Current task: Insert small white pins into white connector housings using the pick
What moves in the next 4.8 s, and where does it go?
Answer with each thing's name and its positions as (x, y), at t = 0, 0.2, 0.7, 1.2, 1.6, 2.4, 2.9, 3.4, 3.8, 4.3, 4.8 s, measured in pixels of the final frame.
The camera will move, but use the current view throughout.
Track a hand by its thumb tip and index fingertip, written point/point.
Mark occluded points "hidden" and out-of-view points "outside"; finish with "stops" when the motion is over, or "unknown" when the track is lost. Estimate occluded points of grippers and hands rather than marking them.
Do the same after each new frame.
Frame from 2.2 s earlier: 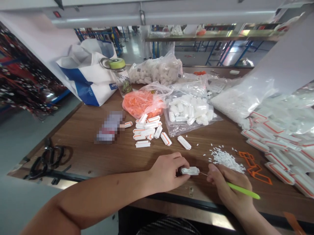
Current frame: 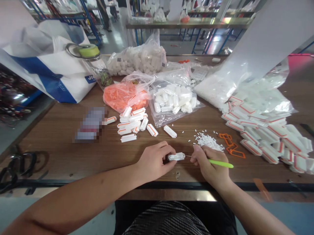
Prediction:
green-handled pick: (214, 162) (213, 162) (214, 164) (217, 161) (214, 161) (213, 159) (215, 159) (214, 159) (213, 159) (211, 160) (253, 153)
left hand: (175, 160)/(175, 157) (175, 160)/(175, 157) (175, 160)/(175, 157) (175, 159)/(175, 157) (175, 159)/(175, 157) (176, 159)/(176, 156) (176, 159)/(176, 157) (176, 159)/(176, 157) (175, 160)/(176, 157) (175, 158)/(175, 156) (175, 155)/(178, 149)
right hand: (193, 147)/(192, 162) (193, 146)/(192, 162) (195, 147)/(193, 163) (197, 146)/(194, 163) (195, 146)/(194, 164) (194, 144)/(194, 163) (196, 144)/(195, 162) (195, 143)/(194, 162) (195, 143)/(193, 161) (191, 145)/(190, 163) (223, 141)/(223, 145)

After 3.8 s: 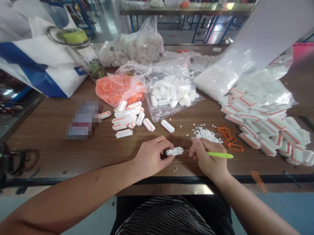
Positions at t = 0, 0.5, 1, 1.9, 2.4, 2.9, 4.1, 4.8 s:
green-handled pick: (212, 154) (210, 156) (254, 147) (258, 162) (261, 163) (263, 163) stops
white connector housing: (175, 151) (175, 151) (174, 147) (170, 119) (172, 127) (176, 132) (182, 142) (182, 142)
orange rectangular frame: hidden hidden hidden hidden hidden (242, 118) (190, 142) (188, 144)
left hand: (173, 155)/(173, 153) (172, 154)/(173, 152) (173, 150)/(175, 144) (174, 121)/(171, 118) (175, 131)/(175, 126) (178, 135)/(178, 129) (185, 147)/(183, 135) (185, 147)/(183, 135)
right hand: (193, 138)/(191, 156) (189, 140)/(188, 158) (222, 135)/(222, 139) (248, 143)/(234, 137) (222, 128)/(222, 132) (249, 114)/(251, 124) (191, 148)/(192, 157) (189, 140)/(189, 142)

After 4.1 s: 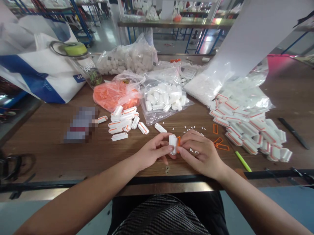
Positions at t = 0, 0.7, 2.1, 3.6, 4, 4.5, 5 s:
white connector housing: (173, 144) (172, 143) (173, 143) (173, 144) (172, 142) (168, 138) (168, 138)
orange rectangular frame: (179, 143) (177, 145) (176, 144) (175, 145) (173, 142) (169, 139) (169, 140)
left hand: (175, 147)/(174, 137) (175, 148)/(174, 137) (173, 149)/(175, 137) (175, 150)/(176, 141) (175, 147)/(175, 138) (170, 137)/(170, 133) (168, 135)/(169, 133)
right hand: (179, 148)/(180, 156) (178, 142)/(179, 143) (179, 142)/(179, 143) (174, 146)/(178, 143) (173, 146)/(174, 142) (175, 147)/(172, 145) (175, 148)/(173, 149)

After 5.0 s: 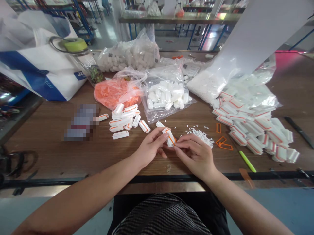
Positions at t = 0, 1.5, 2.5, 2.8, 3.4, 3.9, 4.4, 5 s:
white connector housing: (169, 137) (174, 145) (171, 140) (172, 140) (174, 146) (168, 141) (132, 137) (96, 134)
left hand: (170, 134)/(170, 131) (173, 148)/(180, 137) (170, 139)/(173, 133) (172, 142)/(173, 134) (173, 148)/(179, 137) (164, 137)/(171, 133) (120, 112)/(117, 108) (147, 120)/(149, 122)
right hand: (177, 147)/(174, 147) (177, 144)/(174, 147) (176, 147)/(172, 142) (176, 147)/(173, 143) (176, 145)/(176, 150) (181, 139)/(180, 150) (201, 139)/(199, 144) (176, 99)/(179, 91)

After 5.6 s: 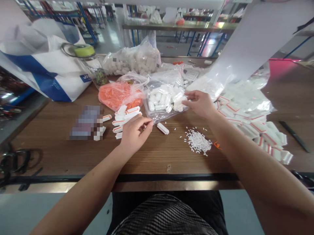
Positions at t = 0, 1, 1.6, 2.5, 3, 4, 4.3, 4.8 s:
white connector housing: (183, 99) (174, 151) (175, 154) (173, 151) stops
left hand: (152, 122)/(153, 124) (157, 129)/(166, 123) (162, 127)/(163, 124) (169, 159)/(170, 145) (171, 157)/(173, 147) (171, 154)/(173, 150) (171, 154)/(173, 149) (171, 156)/(169, 151)
right hand: (183, 101)/(184, 95) (179, 152)/(173, 142) (183, 153)/(177, 153) (212, 141)/(207, 141) (218, 144)/(214, 144) (210, 129)/(208, 130) (211, 130)/(209, 132) (176, 148)/(176, 153)

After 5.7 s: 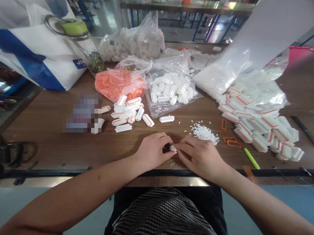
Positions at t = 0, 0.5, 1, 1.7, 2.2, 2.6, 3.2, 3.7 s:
right hand: (178, 149)/(175, 150) (210, 121)/(208, 121) (212, 119)/(213, 122) (213, 120)/(212, 122) (176, 145)/(176, 149) (176, 146)/(176, 150) (184, 142)/(179, 145) (203, 119)/(202, 121)

